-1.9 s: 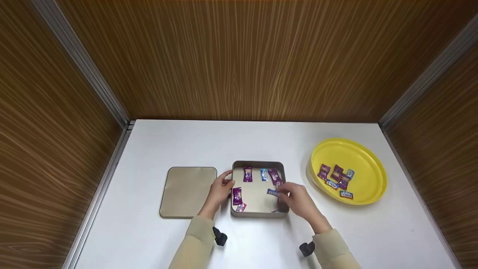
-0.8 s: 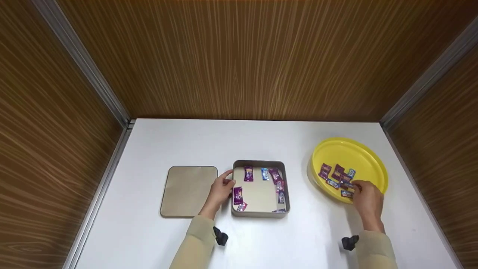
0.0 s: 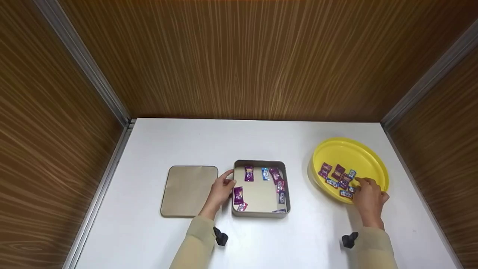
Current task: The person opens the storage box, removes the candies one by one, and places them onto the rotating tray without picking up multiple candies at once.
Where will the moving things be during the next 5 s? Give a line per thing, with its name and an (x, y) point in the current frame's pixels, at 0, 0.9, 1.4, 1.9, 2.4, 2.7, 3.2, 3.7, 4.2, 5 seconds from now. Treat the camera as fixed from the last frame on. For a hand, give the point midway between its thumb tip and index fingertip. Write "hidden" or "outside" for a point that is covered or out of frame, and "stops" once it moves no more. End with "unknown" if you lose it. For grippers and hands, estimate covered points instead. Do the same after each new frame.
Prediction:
large purple wrapped candy: (238, 196) (238, 196) (238, 196) (238, 196) (238, 196) (239, 195) (238, 194) (240, 195) (246, 192) (260, 188)
right hand: (360, 182) (303, 175) (266, 188) (249, 190) (244, 190) (243, 187) (245, 187) (247, 188) (249, 187) (265, 182)

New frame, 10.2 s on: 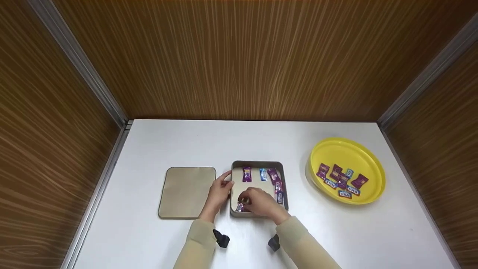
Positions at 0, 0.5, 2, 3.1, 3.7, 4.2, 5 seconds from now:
small pink candy with white label: (240, 207) (240, 207) (251, 196) (300, 184) (336, 175) (346, 179) (336, 191)
right hand: (245, 202) (242, 204) (257, 194) (306, 182) (342, 172) (353, 175) (343, 180)

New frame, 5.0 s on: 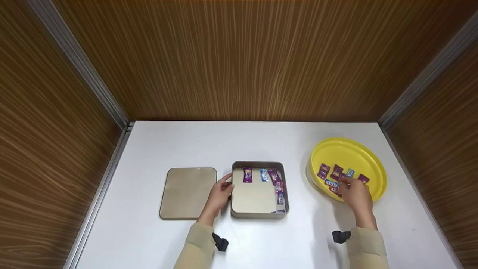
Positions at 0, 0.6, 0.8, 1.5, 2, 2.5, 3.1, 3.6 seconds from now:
small dark purple candy with white label: (280, 198) (280, 198) (280, 198) hidden hidden hidden hidden (277, 187)
right hand: (343, 180) (305, 181) (293, 184) (279, 189) (281, 196) (279, 194) (283, 192) (279, 187)

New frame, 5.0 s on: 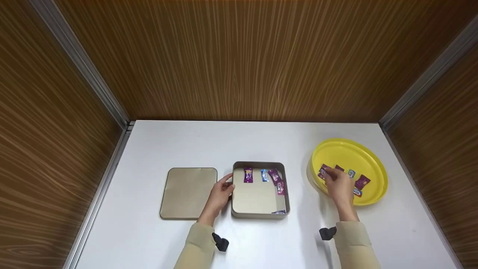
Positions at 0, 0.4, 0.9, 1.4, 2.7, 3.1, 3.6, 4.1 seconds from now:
small dark purple candy with white label: (324, 173) (328, 170) (318, 160) stops
right hand: (329, 170) (333, 169) (325, 166) (314, 164) (277, 193) (277, 195) (273, 202) (276, 201)

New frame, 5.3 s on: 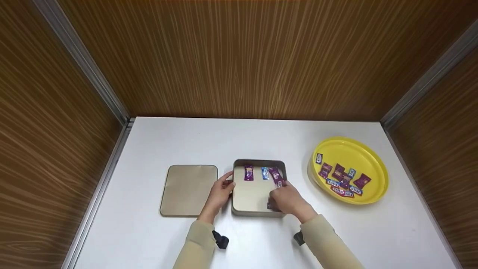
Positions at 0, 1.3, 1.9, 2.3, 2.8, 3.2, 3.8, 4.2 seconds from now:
small dark purple candy with white label: (270, 205) (269, 198) (294, 182) (317, 174) (343, 172) (349, 171) (345, 161) (345, 161)
right hand: (278, 199) (275, 195) (300, 180) (323, 173) (349, 171) (356, 171) (349, 162) unknown

